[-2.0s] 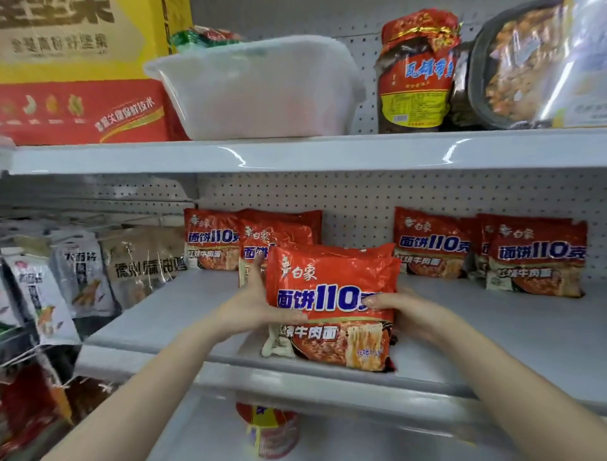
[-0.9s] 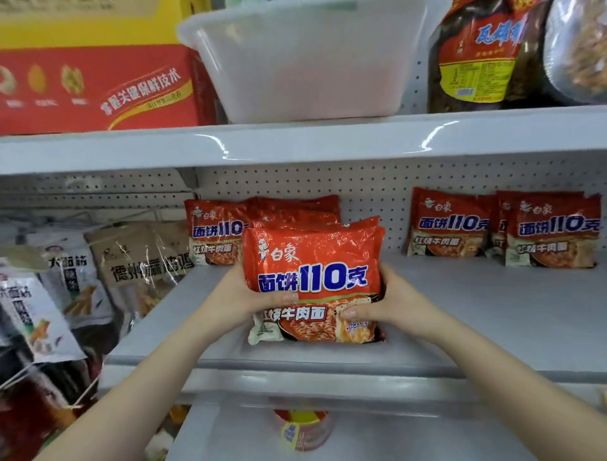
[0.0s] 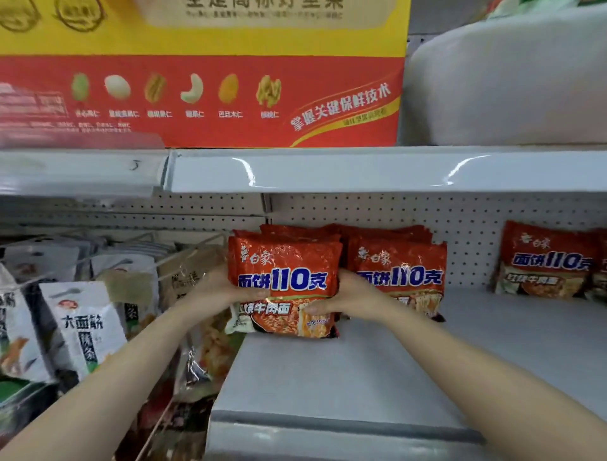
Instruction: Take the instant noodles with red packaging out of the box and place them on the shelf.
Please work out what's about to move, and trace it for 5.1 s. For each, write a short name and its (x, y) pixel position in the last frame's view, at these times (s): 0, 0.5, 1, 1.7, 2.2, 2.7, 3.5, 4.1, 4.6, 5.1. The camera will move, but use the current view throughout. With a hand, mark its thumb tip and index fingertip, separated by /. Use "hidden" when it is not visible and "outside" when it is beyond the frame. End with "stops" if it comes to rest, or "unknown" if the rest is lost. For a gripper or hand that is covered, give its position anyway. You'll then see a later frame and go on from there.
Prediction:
red instant noodle packets: (285, 287) (289, 277) (300, 279) (300, 275) (319, 281) stops
left hand: (274, 294)/(266, 271) (280, 285)/(269, 261) (292, 286)/(281, 262) (324, 281)/(287, 217) outside unknown
right hand: (303, 313)/(302, 279) (321, 293)/(330, 260) (333, 290)/(343, 256) (358, 297)/(368, 255) outside unknown

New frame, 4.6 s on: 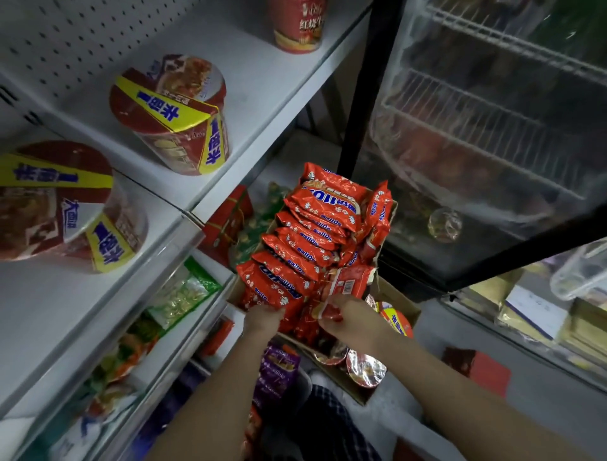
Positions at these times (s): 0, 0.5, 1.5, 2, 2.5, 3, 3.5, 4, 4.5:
red instant noodle packet: (270, 287) (262, 329) hidden hidden hidden hidden hidden hidden hidden
left hand: (287, 308)/(283, 322) (222, 310)/(228, 309) unknown
right hand: (319, 319)/(323, 316) (276, 318)/(295, 271) unknown

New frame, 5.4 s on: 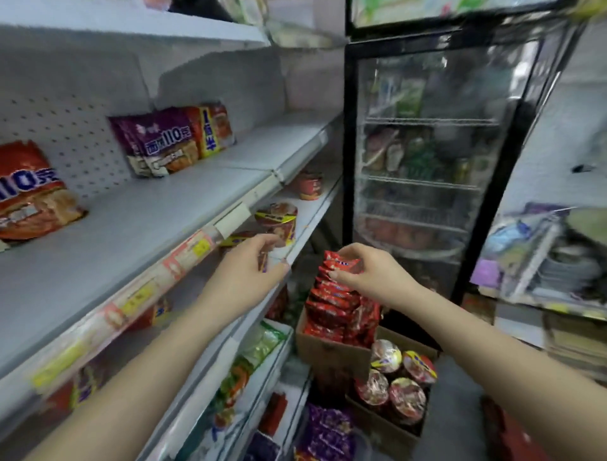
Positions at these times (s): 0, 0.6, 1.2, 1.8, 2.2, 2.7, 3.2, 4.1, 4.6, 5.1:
red instant noodle packet: hidden (356, 286) (370, 290) (371, 291) (364, 296) (268, 383) outside hidden hidden hidden
left hand: (289, 263)/(280, 237) (320, 288)/(313, 280) (372, 308)/(362, 302) (364, 305)/(362, 304) (343, 288)/(346, 291) (223, 415)/(230, 403) outside unknown
right hand: (329, 272)/(338, 253) (363, 286)/(372, 281) (389, 305)/(395, 303) (401, 313)/(403, 312) (377, 296)/(375, 294) (279, 385)/(268, 392) outside unknown

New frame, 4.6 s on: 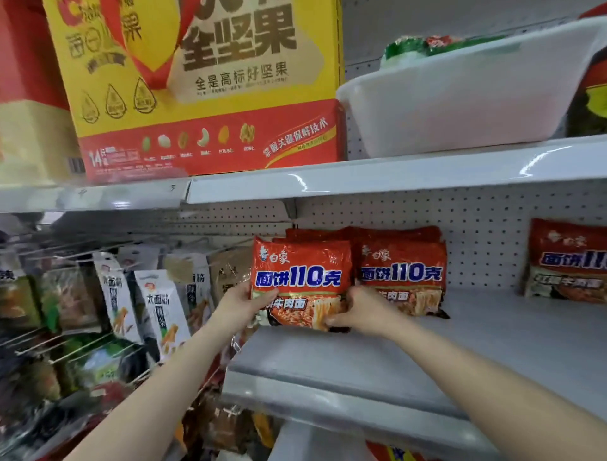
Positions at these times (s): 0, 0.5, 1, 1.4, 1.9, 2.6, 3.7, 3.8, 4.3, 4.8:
left hand: (280, 292)/(275, 287) (287, 294)/(279, 291) (331, 275)/(300, 233) (534, 356)/(520, 306) unknown
right hand: (322, 323)/(328, 294) (332, 316)/(348, 312) (363, 305)/(381, 300) (589, 390)/(603, 326) unknown

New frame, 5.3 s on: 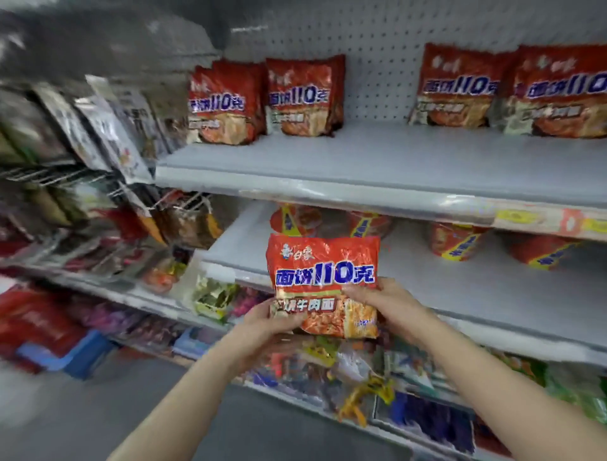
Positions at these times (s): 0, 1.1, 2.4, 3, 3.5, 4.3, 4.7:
red instant noodle packet: (324, 286) (211, 112) (198, 109) hidden hidden hidden hidden
left hand: (310, 322)/(306, 310) (207, 138)/(201, 130) (196, 123)/(159, 84) (400, 318)/(424, 273) outside outside outside
right hand: (341, 295)/(342, 287) (228, 140)/(236, 123) (245, 150)/(263, 126) (440, 364)/(512, 312) outside outside outside

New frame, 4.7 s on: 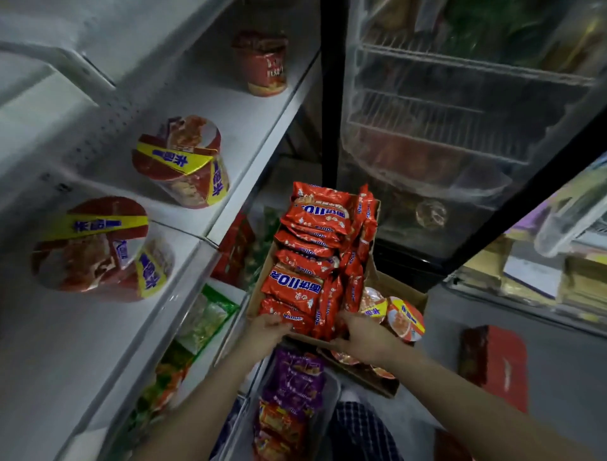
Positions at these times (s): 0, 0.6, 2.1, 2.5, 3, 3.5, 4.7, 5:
red instant noodle packet: (327, 307) (325, 301) outside outside hidden hidden hidden hidden
left hand: (289, 327)/(287, 329) (312, 302)/(305, 307) outside unknown
right hand: (328, 340)/(332, 319) (323, 314)/(322, 303) outside/(214, 451) unknown

